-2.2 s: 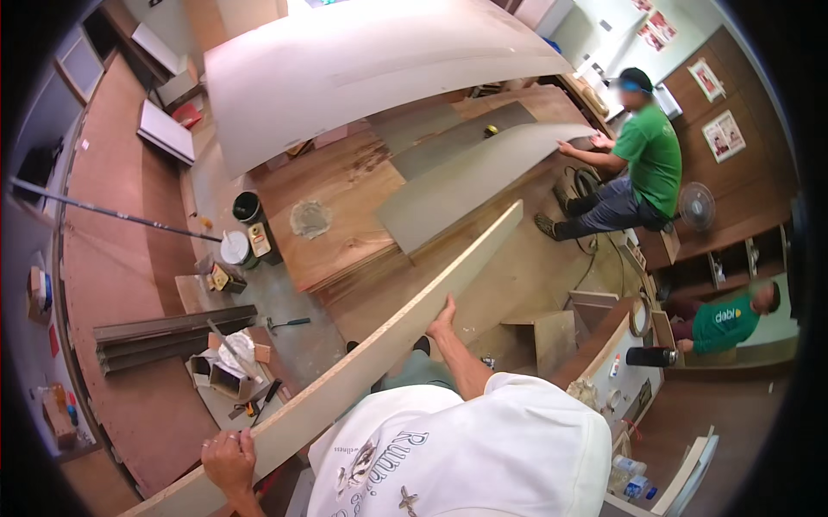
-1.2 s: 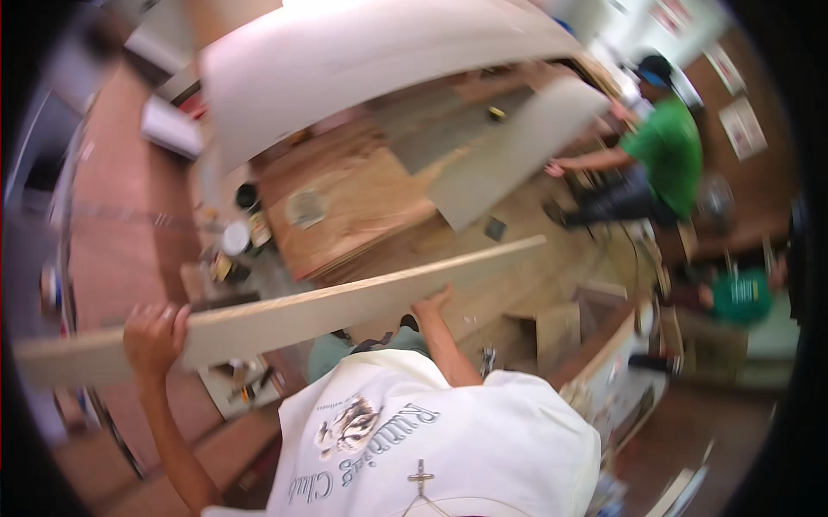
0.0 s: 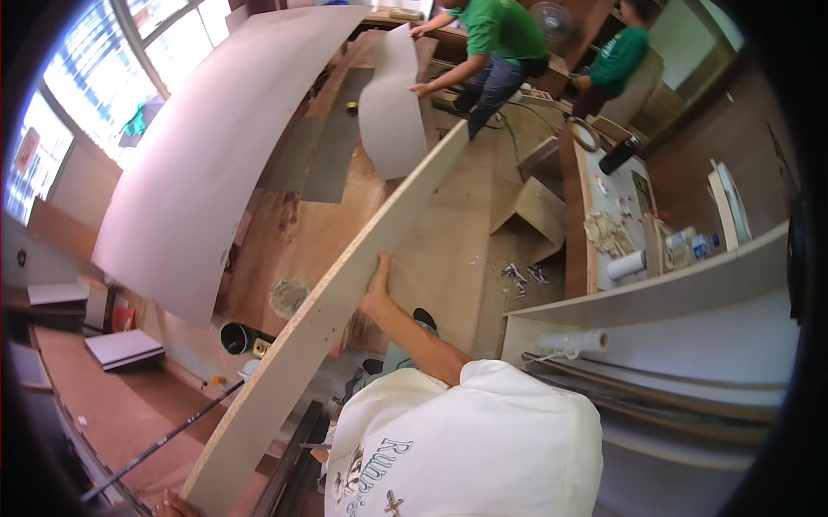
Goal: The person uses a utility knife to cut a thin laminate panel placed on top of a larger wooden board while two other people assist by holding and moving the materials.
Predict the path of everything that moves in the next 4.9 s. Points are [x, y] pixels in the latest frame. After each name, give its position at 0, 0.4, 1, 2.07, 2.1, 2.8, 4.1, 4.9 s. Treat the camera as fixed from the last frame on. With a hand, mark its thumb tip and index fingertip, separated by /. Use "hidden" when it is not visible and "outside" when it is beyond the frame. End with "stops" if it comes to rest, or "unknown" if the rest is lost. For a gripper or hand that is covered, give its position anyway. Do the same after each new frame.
long cream wooden plank: [330, 304] [314, 297] [251, 280] [220, 168] [215, 161] [206, 131] [224, 127] [224, 127]
left hand: [164, 488]/[164, 491] [163, 505]/outside [151, 500]/[151, 501] [182, 328]/[197, 347] [180, 318]/[194, 337] [173, 226]/[180, 241] [287, 174]/[276, 169] [252, 188]/[254, 190]
right hand: [382, 249]/[360, 249] [362, 240]/[338, 241] [307, 205]/[283, 213] [240, 132]/[238, 142] [238, 130]/[236, 141] [229, 113]/[233, 120] [376, 144]/[377, 137] [370, 144]/[372, 138]

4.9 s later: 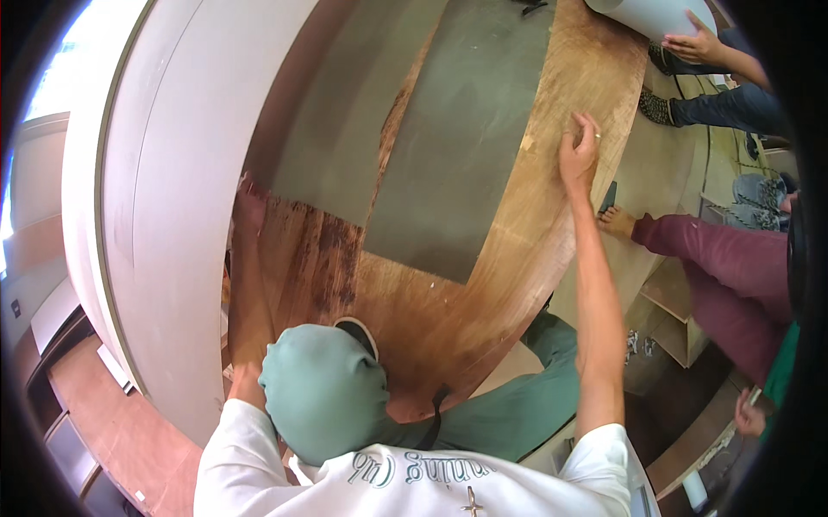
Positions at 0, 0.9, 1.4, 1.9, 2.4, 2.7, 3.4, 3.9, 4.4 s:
long dark gray laminate strip: [459, 123] [459, 123] [460, 144] [488, 87] [524, 91] [538, 99] [547, 32] stops
wide gray-green laminate sheet: [343, 110] [343, 110] [343, 110] [343, 110] [343, 110] [343, 110] [356, 103] [340, 94] [474, 158]
left hand: [251, 172]/[258, 172] [250, 159]/[255, 159] [378, 241]/[370, 216] [378, 216]/[378, 207] [427, 243]/[427, 236] [372, 225]/[374, 214] [295, 196]/[300, 186] [265, 186]/[287, 179] [343, 254]/[351, 254]
right hand: [569, 130]/[575, 114] [501, 177]/[521, 168] [488, 227]/[508, 217] [516, 207]/[510, 214] [565, 210]/[559, 215] [561, 227]/[573, 218] [374, 201]/[389, 191] [351, 180]/[355, 193] [581, 266]/[582, 255]

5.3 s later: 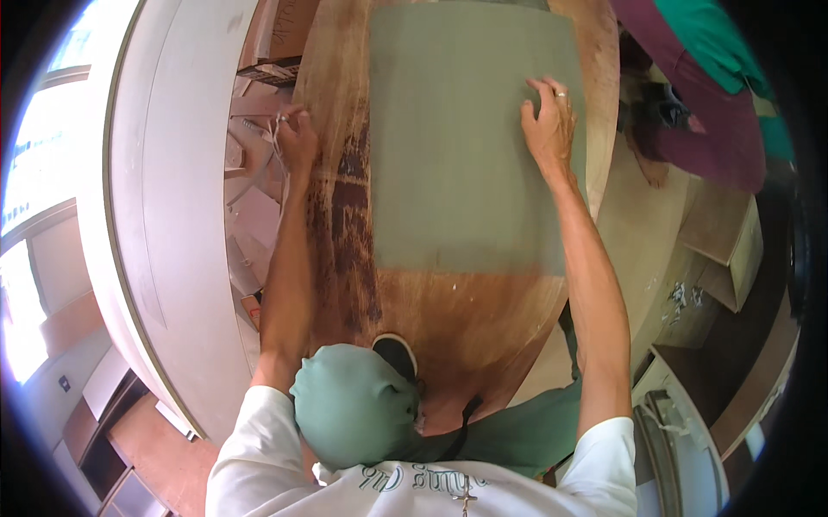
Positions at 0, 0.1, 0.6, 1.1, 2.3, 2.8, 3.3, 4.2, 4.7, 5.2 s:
wide gray-green laminate sheet: [468, 142] [473, 138] [455, 131] stops
gray utility knife: hidden hidden hidden hidden hidden hidden hidden [248, 121] [366, 160] [560, 396]
left hand: [305, 112]/[304, 107] [290, 91]/[287, 89] [291, 89]/[291, 101] [278, 103]/[280, 115] [245, 155]/[252, 159] [239, 165]/[246, 168] [240, 165]/[248, 169] [243, 131]/[250, 131] [335, 205]/[364, 218] [559, 425]/[521, 421]
right hand: [530, 101]/[532, 82] [529, 100]/[531, 81] [526, 114]/[528, 95] [524, 112]/[525, 100] [552, 111]/[557, 94] unknown

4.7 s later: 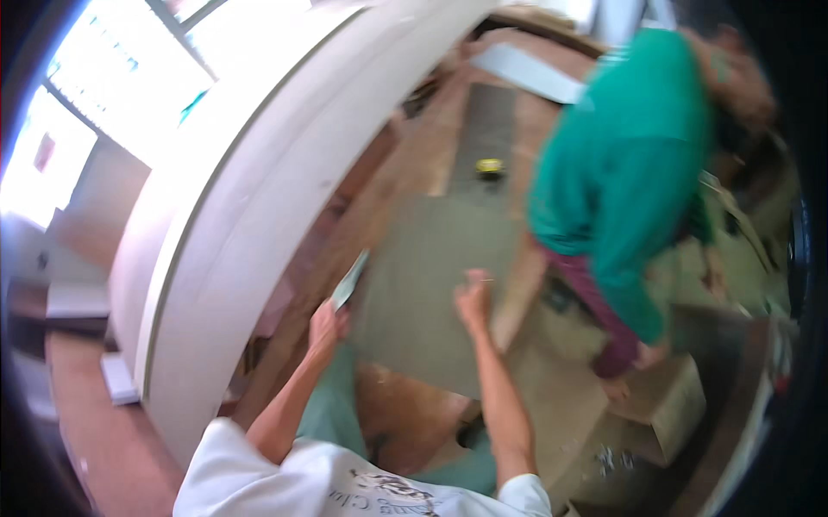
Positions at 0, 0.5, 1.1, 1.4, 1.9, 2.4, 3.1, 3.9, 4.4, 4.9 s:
gray utility knife: [347, 284] [408, 450] [476, 516] outside [459, 460] [323, 505] [373, 488] [279, 458] [112, 395] [116, 474]
left hand: [322, 300]/[334, 314] [390, 448]/[371, 444] outside outside outside outside outside outside outside outside
right hand: [454, 293]/[459, 277] [422, 467]/[419, 444] outside/[475, 506] outside/[491, 504] [474, 504]/[490, 491] outside [414, 498]/[428, 477] [307, 472]/[314, 463] [130, 419]/[131, 409] [110, 475]/[121, 463]

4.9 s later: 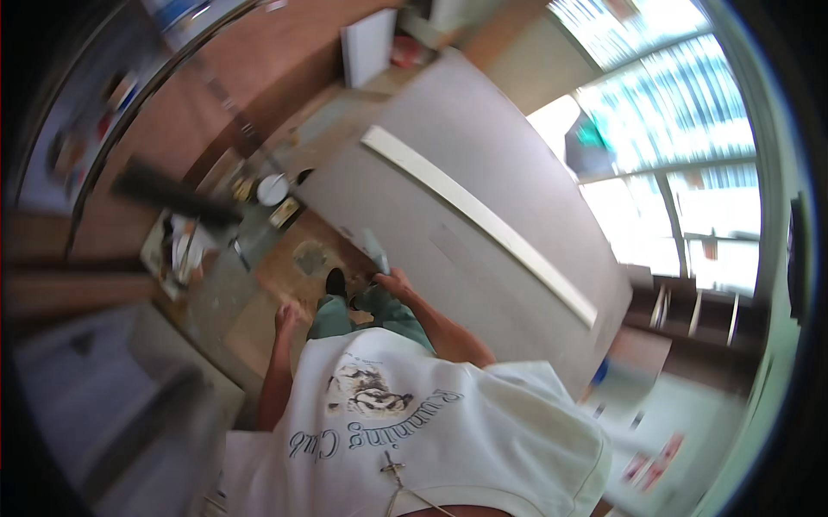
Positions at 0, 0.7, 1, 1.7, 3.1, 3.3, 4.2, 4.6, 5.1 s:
long cream wooden plank: [481, 216] [481, 216] [481, 216] [481, 216] [481, 216] [481, 216] [547, 252] [561, 237] [561, 237]
gray utility knife: [376, 255] [510, 333] [491, 350] [512, 338] [614, 310] [605, 290] [585, 269] [596, 278] [596, 278]
left hand: [297, 293]/[298, 295] [372, 214]/[369, 213] [399, 225]/[391, 227] [467, 224]/[462, 227] [561, 253]/[555, 254] [544, 260]/[538, 263] [484, 230]/[472, 230] [502, 241]/[492, 240] [509, 267]/[496, 267]
right hand: [382, 271]/[387, 273] [483, 332]/[480, 335] [465, 345]/[460, 348] [485, 334]/[478, 337] [593, 317]/[591, 320] [587, 299]/[587, 303] [582, 284]/[588, 280] [559, 275]/[561, 264] [558, 270]/[559, 259]

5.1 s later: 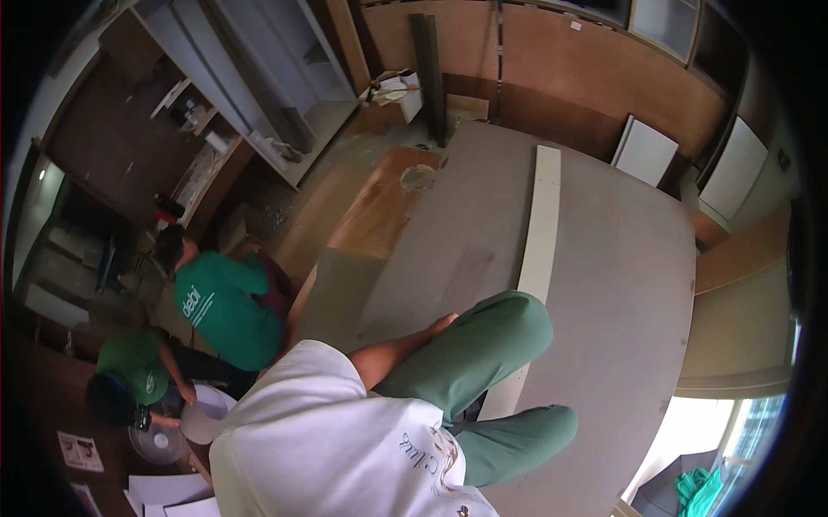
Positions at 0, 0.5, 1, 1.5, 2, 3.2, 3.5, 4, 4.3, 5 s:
long cream wooden plank: [533, 284] [533, 284] [532, 372] [587, 386] [662, 400] [694, 407] [654, 422] [642, 437] [627, 426] [661, 447]
left hand: [466, 329]/[461, 319] [430, 348]/[424, 342] [471, 320]/[466, 320] [574, 318]/[569, 323] [662, 324]/[661, 329] [639, 361]/[626, 363] [640, 346]/[634, 338] [610, 420]/[631, 428] [612, 410]/[636, 425] [615, 410]/[635, 424]
right hand: [491, 444]/[511, 439] [480, 465]/[500, 463] [467, 483]/[486, 481] [500, 495]/[543, 494] outside/[616, 513] [570, 501]/[605, 494] [566, 492]/[598, 486] outside outside outside

